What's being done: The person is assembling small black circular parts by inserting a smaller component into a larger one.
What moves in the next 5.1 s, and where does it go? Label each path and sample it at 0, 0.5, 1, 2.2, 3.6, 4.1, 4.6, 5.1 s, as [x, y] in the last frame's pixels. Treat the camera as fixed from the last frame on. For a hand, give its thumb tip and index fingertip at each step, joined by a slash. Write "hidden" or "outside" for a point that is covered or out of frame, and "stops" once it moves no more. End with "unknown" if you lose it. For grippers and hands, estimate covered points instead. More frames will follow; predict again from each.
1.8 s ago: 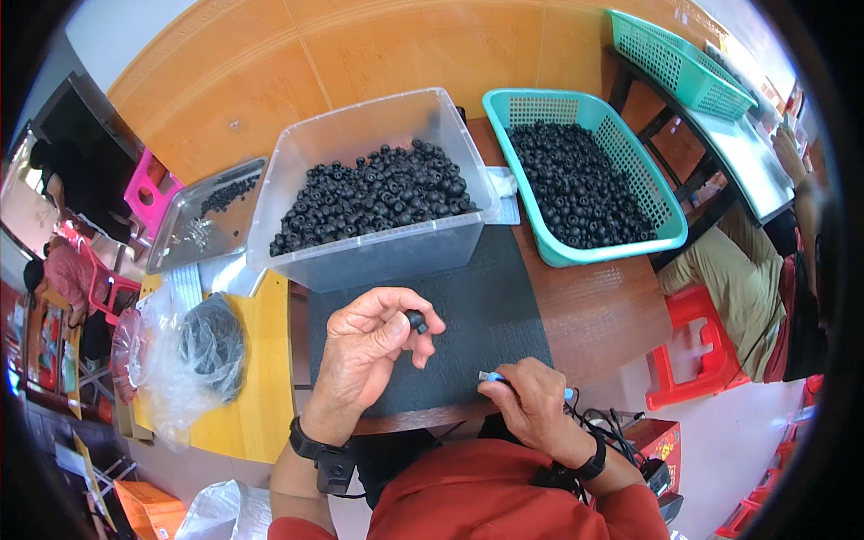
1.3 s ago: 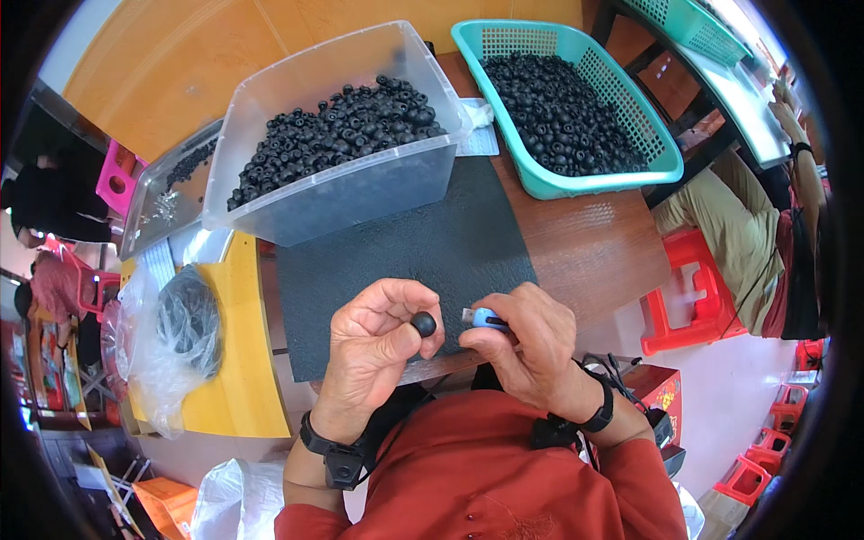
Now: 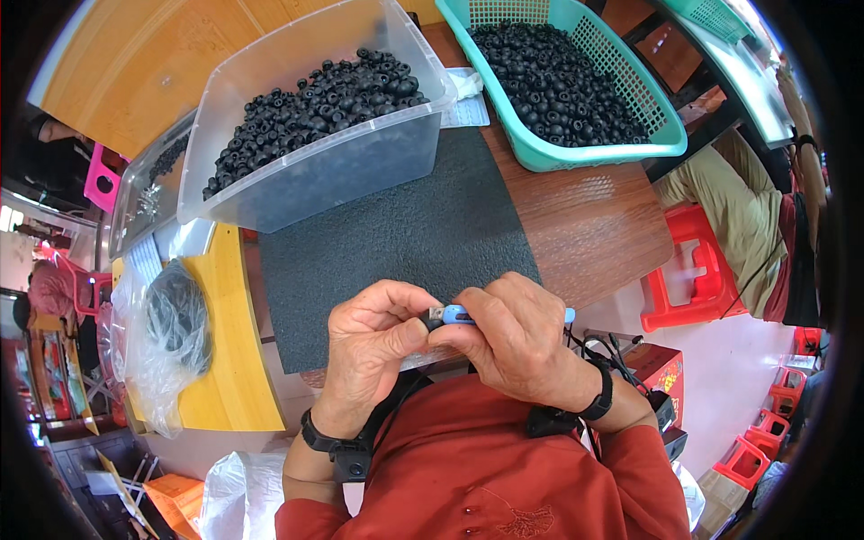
blue utility knife: [462, 315] [460, 312] [488, 301] [484, 302] [473, 315] [476, 316] [476, 276] [495, 294]
small black round part: [429, 320] [432, 316] [441, 306] hidden hidden hidden hidden hidden
small black round part: hidden hidden hidden hidden hidden [298, 129] [430, 293] [447, 289]
left hand: [423, 328]/[428, 302] [428, 318]/[432, 300] [442, 313]/[440, 289] [296, 148]/[297, 131] [310, 154]/[305, 134] [295, 136]/[301, 121] [432, 305]/[437, 276] [443, 306]/[444, 266]
right hand: [437, 334]/[466, 304] [441, 327]/[468, 306] [461, 318]/[489, 297] [466, 314]/[487, 304] [455, 326]/[479, 319] [458, 328]/[481, 320] [446, 295]/[450, 281] [452, 307]/[466, 284]

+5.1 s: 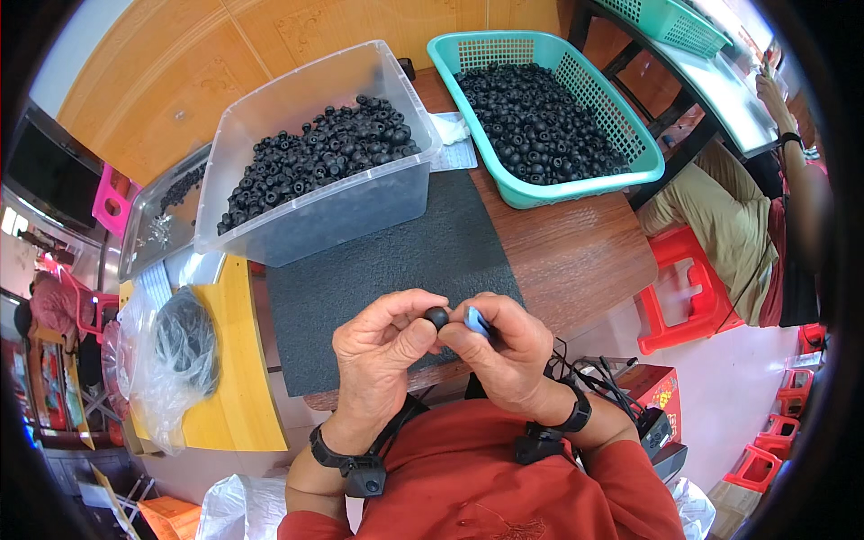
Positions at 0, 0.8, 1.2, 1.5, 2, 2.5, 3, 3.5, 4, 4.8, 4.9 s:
blue utility knife: [478, 323] [457, 331] [454, 335] [456, 333] [454, 337] [475, 333] [484, 320] [493, 330] [483, 337] [475, 340] [477, 341]
small black round part: [435, 319] [424, 335] [425, 335] [426, 336] [428, 339] [430, 336] [451, 299] hidden hidden hidden hidden
left hand: [430, 333]/[432, 299] [422, 344]/[424, 315] [424, 346]/[424, 321] [428, 348]/[425, 321] [429, 348]/[429, 323] [431, 344]/[431, 322] [452, 303]/[452, 283] [468, 161]/[469, 125] [284, 202]/[282, 193] [272, 178]/[269, 175] [275, 190]/[274, 184]
right hand: [440, 335]/[452, 315] [431, 348]/[453, 322] [431, 349]/[454, 326] [432, 348]/[457, 323] [436, 349]/[460, 330] [449, 351]/[474, 334] [461, 323]/[473, 324] [474, 340]/[489, 332] [463, 346]/[479, 339] stops

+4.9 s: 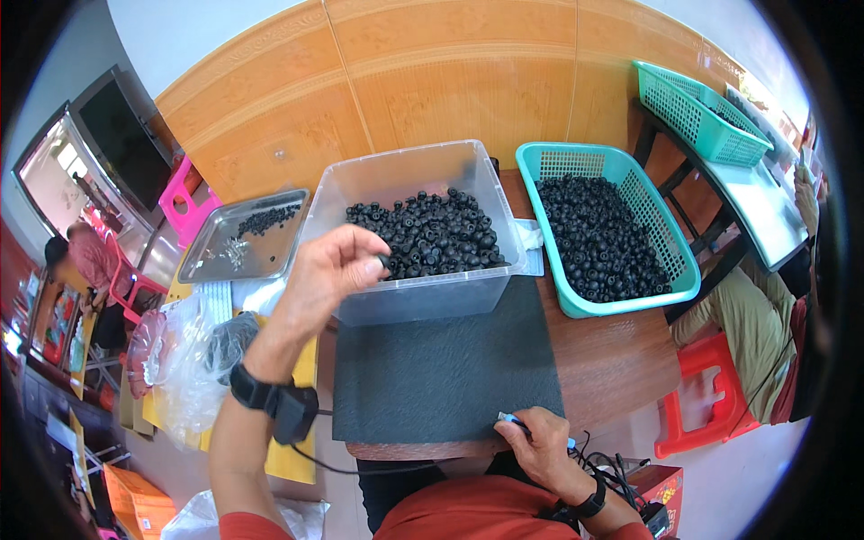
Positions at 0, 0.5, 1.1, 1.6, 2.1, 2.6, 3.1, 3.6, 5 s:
blue utility knife: [516, 423] [505, 405] [494, 409] [495, 412] [502, 416] [522, 399] [539, 408] [536, 407] [520, 404]
small black round part: [382, 261] [459, 393] [469, 410] [473, 412] [475, 412] [494, 404] hidden hidden hidden
left hand: [386, 264]/[382, 257] [455, 403]/[461, 379] [465, 420]/[472, 397] [470, 421]/[479, 399] [475, 418]/[478, 401] [497, 417]/[498, 398] [575, 316]/[578, 301] [427, 247]/[429, 236] [450, 387]/[459, 367]
right hand: [497, 427]/[515, 422] [481, 418]/[503, 399] [469, 424]/[495, 403] [474, 424]/[501, 405] [480, 427]/[506, 414] [495, 415]/[517, 402] [522, 409]/[527, 409] [519, 411]/[529, 410] [496, 414]/[517, 396]

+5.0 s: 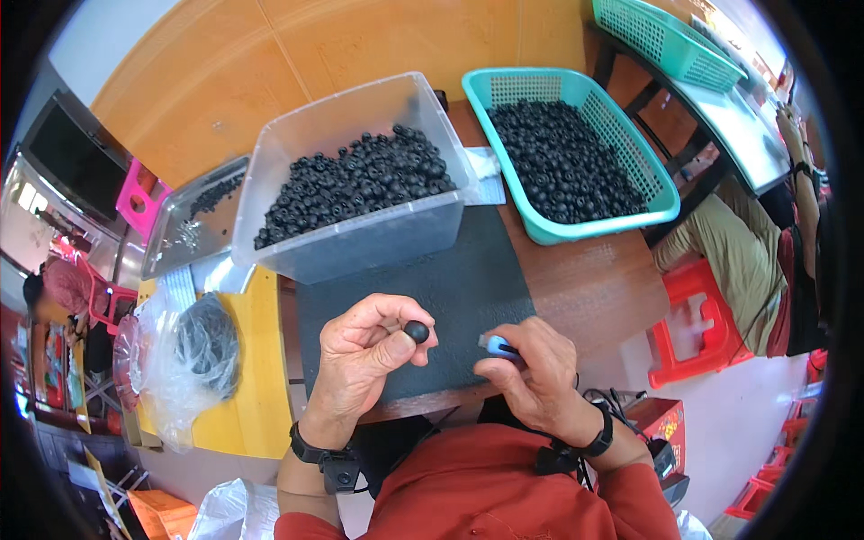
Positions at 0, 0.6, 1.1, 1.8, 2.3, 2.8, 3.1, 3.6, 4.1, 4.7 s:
blue utility knife: [499, 347] [476, 351] [476, 356] [476, 360] [488, 362] [498, 345] [520, 344] [525, 341] [518, 344] [520, 347]
small black round part: [416, 331] [445, 359] [446, 361] [451, 364] [456, 365] [465, 346] [555, 209] hidden hidden hidden
left hand: [413, 337]/[423, 312] [433, 365]/[442, 340] [437, 369]/[447, 345] [442, 372]/[450, 350] [450, 371]/[456, 350] [465, 349]/[470, 332] [550, 223]/[549, 198] [384, 173]/[385, 158] [376, 195]/[375, 179] [368, 232]/[381, 234]
right hand: [473, 361]/[494, 338] [447, 377]/[477, 347] [449, 378]/[477, 349] [454, 379]/[482, 354] [462, 378]/[489, 361] [478, 351]/[484, 349] [502, 350]/[504, 351] [506, 347]/[514, 348] [499, 349]/[510, 347] [500, 351]/[512, 351]

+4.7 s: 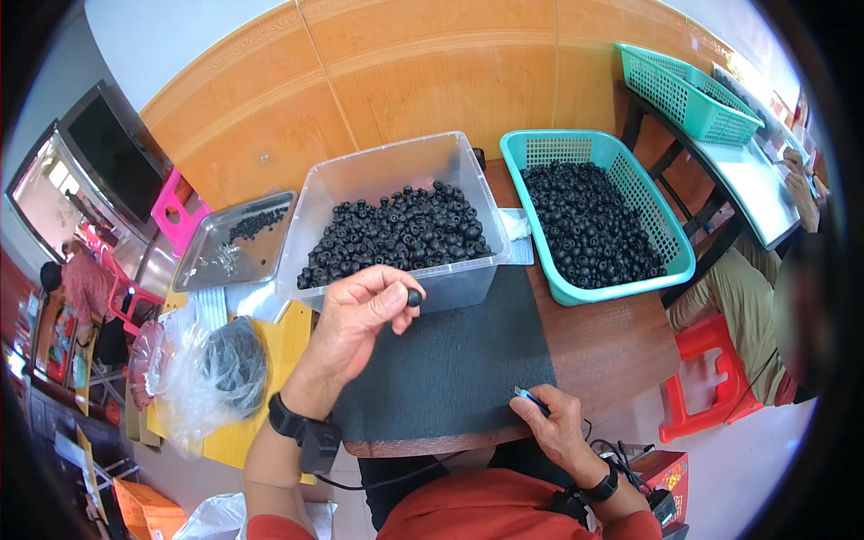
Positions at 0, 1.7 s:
blue utility knife: [532, 400] [488, 408]
small black round part: [413, 297] [468, 407]
left hand: [404, 291]/[414, 292] [459, 399]/[473, 396]
right hand: [513, 402]/[524, 403] [469, 419]/[497, 401]

